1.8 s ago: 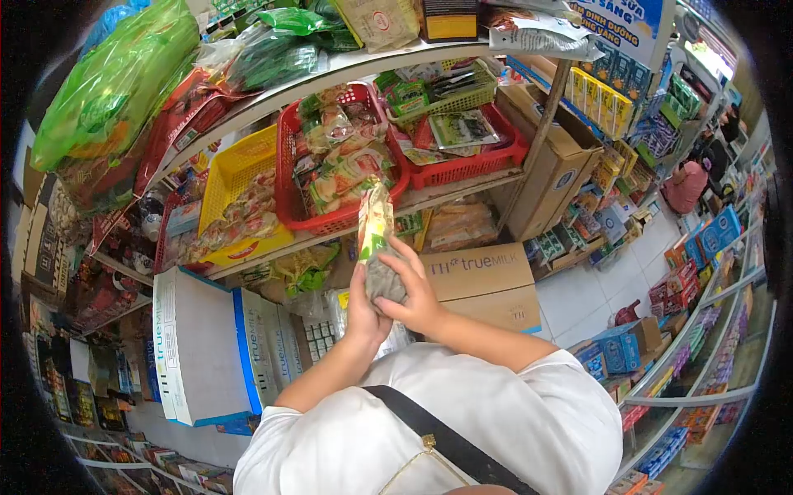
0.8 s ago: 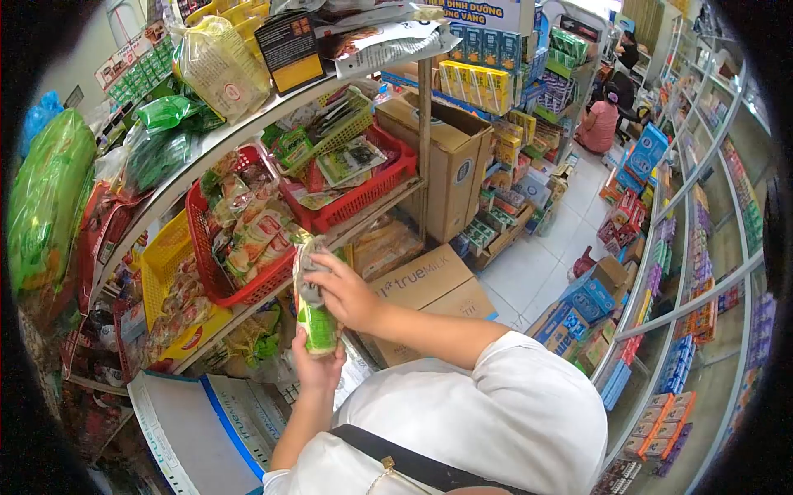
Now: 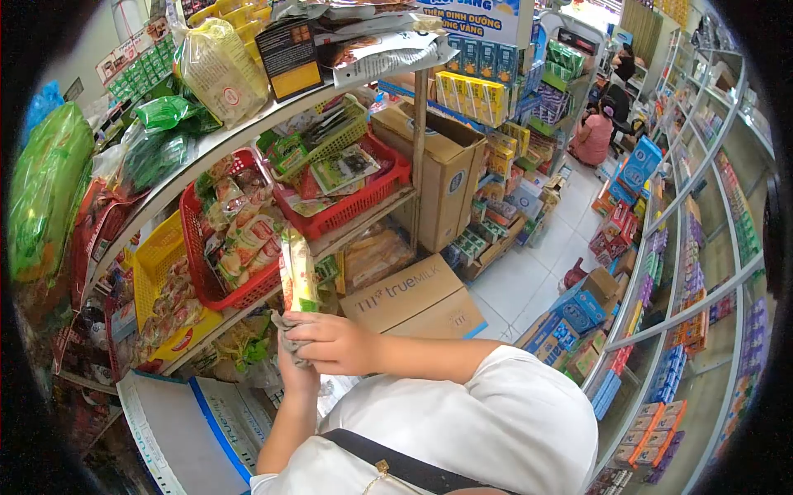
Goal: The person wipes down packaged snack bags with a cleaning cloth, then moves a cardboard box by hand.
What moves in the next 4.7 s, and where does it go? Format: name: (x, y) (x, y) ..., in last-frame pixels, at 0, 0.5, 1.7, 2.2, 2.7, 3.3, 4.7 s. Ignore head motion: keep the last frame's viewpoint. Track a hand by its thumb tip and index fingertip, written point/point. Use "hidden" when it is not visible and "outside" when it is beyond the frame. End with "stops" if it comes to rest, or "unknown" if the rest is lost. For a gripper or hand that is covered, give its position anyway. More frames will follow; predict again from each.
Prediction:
grey cleaning cloth: (290, 339) (288, 343) (284, 340) (278, 343) (280, 319) (293, 331) (287, 326)
green and cream mayo packet: (297, 282) (303, 290) (272, 307) (257, 313) (276, 310) (299, 316) (98, 360)
left hand: (286, 326)/(294, 310) (287, 333)/(299, 317) (284, 341)/(284, 320) (276, 346)/(269, 319) (291, 341)/(292, 313) (287, 339)/(315, 325) (103, 351)/(95, 357)
right hand: (314, 356)/(305, 347) (315, 365)/(303, 356) (309, 365)/(298, 356) (302, 363)/(293, 357) (298, 333)/(290, 327) (313, 346)/(302, 342) (300, 328)/(296, 325)

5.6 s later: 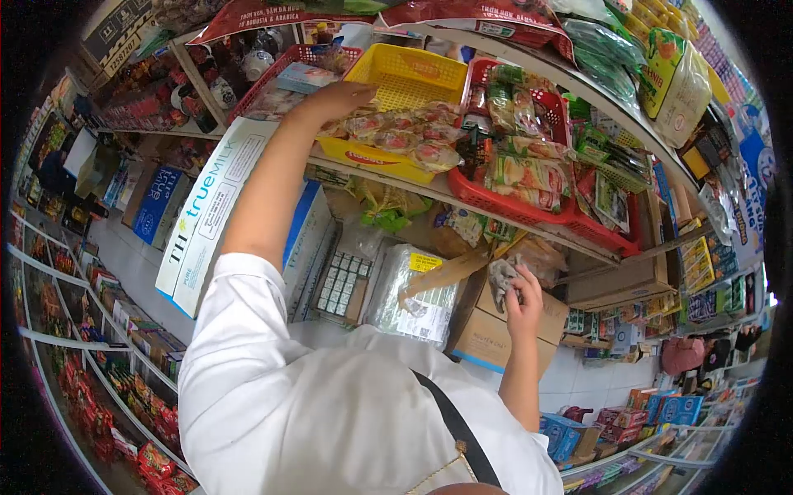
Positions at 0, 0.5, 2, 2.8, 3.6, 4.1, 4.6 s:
grey cleaning cloth: (502, 280) (519, 294) (550, 314) (556, 330) (549, 319) (564, 309) (592, 264)
green and cream mayo packet: (523, 111) (523, 111) (523, 111) (530, 108) (530, 270) (556, 261) (539, 272)
left hand: (369, 99)/(367, 84) (351, 100)/(347, 97) (518, 123)/(511, 120) (542, 115)/(539, 109) (552, 206)/(563, 212) (551, 278)/(551, 240) (533, 289)/(534, 272)
right hand: (511, 290)/(511, 285) (527, 301)/(527, 296) (555, 320)/(556, 315) (559, 339)/(561, 333) (561, 310)/(539, 285) (555, 306)/(564, 278) (579, 273)/(595, 253)

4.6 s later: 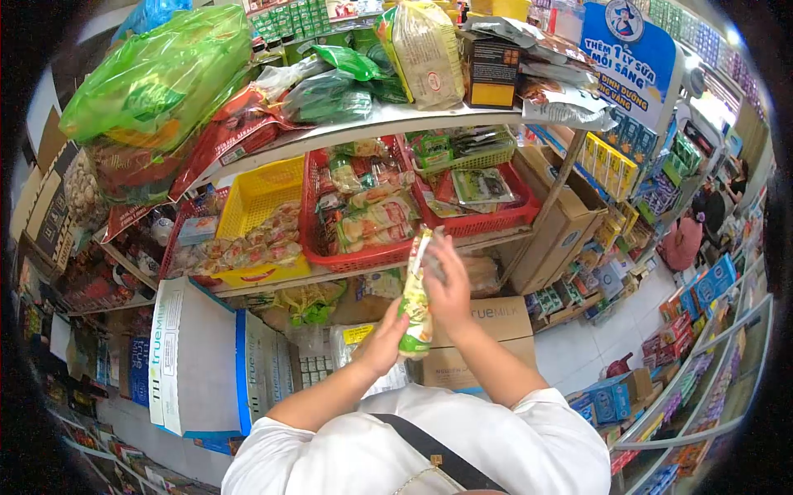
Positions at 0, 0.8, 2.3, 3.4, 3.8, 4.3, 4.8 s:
grey cleaning cloth: (432, 264) (432, 254) (457, 260) (450, 257) (412, 298) (420, 286) (417, 289)
green and cream mayo packet: (418, 295) (416, 298) (425, 287) (426, 294) (391, 271) (388, 276) (395, 279)
left hand: (401, 314)/(405, 298) (394, 313)/(404, 292) (408, 326)/(420, 294) (420, 313)/(432, 290) (388, 281)/(388, 262) (389, 287)/(389, 265) (395, 300)/(380, 272)
right hand: (424, 279)/(428, 253) (435, 278)/(429, 258) (446, 277)/(447, 260) (444, 273)/(445, 251) (411, 318)/(401, 294) (420, 295)/(417, 277) (414, 285)/(412, 267)

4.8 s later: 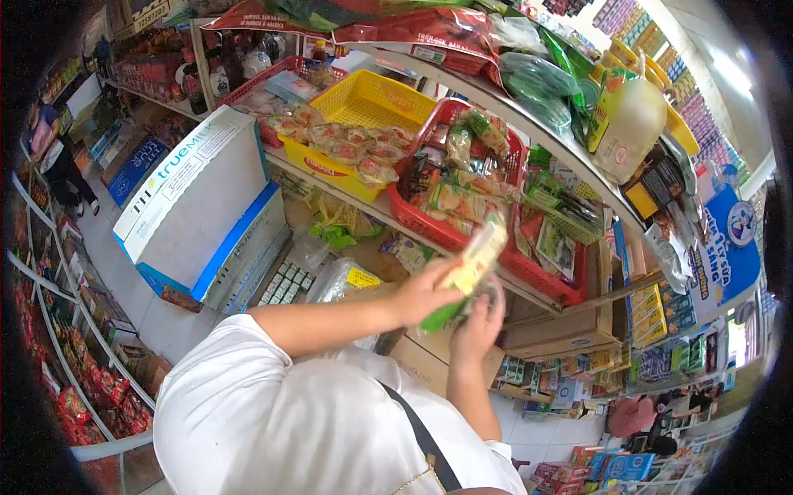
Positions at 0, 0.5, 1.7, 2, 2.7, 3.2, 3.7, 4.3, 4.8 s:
grey cleaning cloth: (481, 298) (492, 295) (450, 296) (480, 323) (486, 306) (492, 323) (488, 322) (496, 381) (508, 333)
green and cream mayo packet: (466, 275) (468, 282) (427, 249) (451, 259) (393, 149) (331, 123) hidden hidden hidden
left hand: (456, 294)/(459, 259) (461, 304)/(465, 271) (424, 249)/(416, 229) (421, 242)/(396, 188) (343, 142)/(336, 125) (333, 112)/(315, 103) (428, 122)/(421, 105) (467, 154)/(463, 149) (464, 109)/(472, 108)
right hand: (483, 295)/(489, 277) (487, 290)/(484, 279) (420, 314)/(457, 283) (477, 330)/(496, 295) (494, 308)/(501, 293) (497, 323)/(504, 311) (490, 324)/(495, 314) (503, 379)/(508, 372) (514, 337)/(519, 325)

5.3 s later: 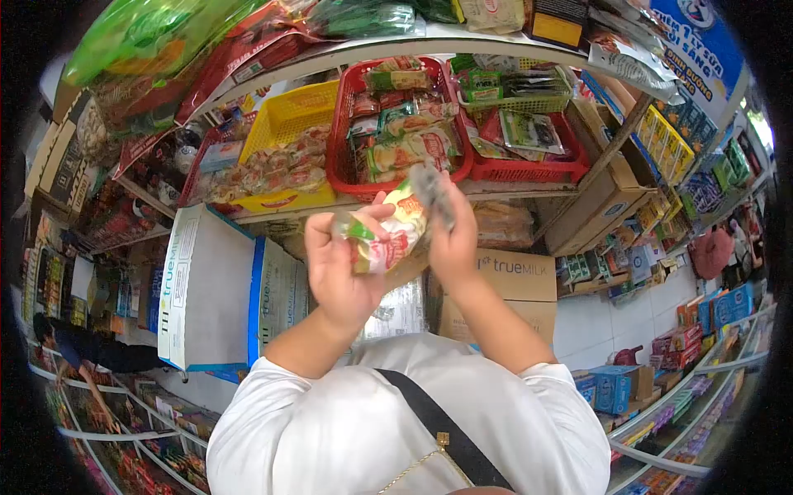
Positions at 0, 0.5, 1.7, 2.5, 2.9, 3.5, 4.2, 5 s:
grey cleaning cloth: (431, 193) (436, 202) (428, 295) (455, 248) (417, 277) (435, 251) (418, 255) (369, 261)
green and cream mayo packet: (392, 228) (411, 258) (399, 286) (429, 227) (372, 187) (392, 207) (365, 205) (315, 242)
left hand: (337, 236)/(349, 222) (398, 269)/(412, 259) (375, 219)/(387, 228) (441, 292)/(416, 234) (383, 255)/(416, 225) (403, 275)/(387, 228) (381, 255)/(349, 223) (327, 271)/(306, 239)
right hand: (430, 212)/(437, 181) (442, 213)/(434, 197) (406, 318)/(402, 264) (462, 216)/(461, 191) (414, 297)/(420, 269) (420, 272)/(437, 239) (405, 268)/(416, 237) (351, 277)/(364, 252)

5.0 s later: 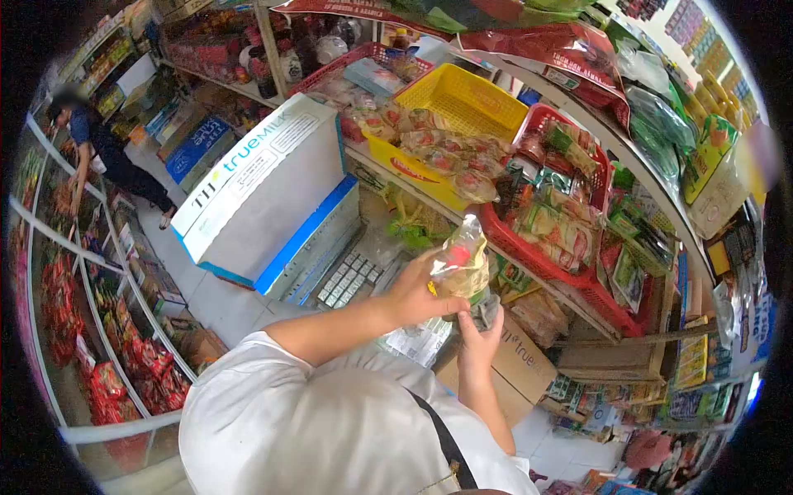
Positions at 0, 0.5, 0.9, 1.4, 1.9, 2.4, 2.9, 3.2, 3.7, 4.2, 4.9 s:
grey cleaning cloth: (486, 309) (473, 317) (469, 340) (472, 359) (471, 350) (464, 355) (511, 382) (535, 391) (532, 347) (512, 342) (540, 374)
green and cream mayo packet: (462, 264) (373, 83) (433, 73) (419, 93) (399, 111) hidden hidden hidden hidden hidden hidden
left hand: (464, 304)/(462, 258) (365, 94)/(356, 73) (434, 83)/(435, 60) (420, 87)/(430, 81) (416, 97)/(426, 79) (432, 268)/(438, 265) (476, 355)/(484, 336) (485, 341)/(481, 322) (486, 337)/(474, 328) stops
right hand: (462, 312)/(483, 296) (467, 325)/(487, 313) (467, 343)/(484, 335) (469, 359)/(483, 352) (465, 351)/(478, 344) (473, 352)/(473, 347) (511, 381)/(517, 380) (528, 394)/(541, 393) (520, 345)/(528, 345) (515, 341)/(513, 337) (531, 375)/(536, 373)

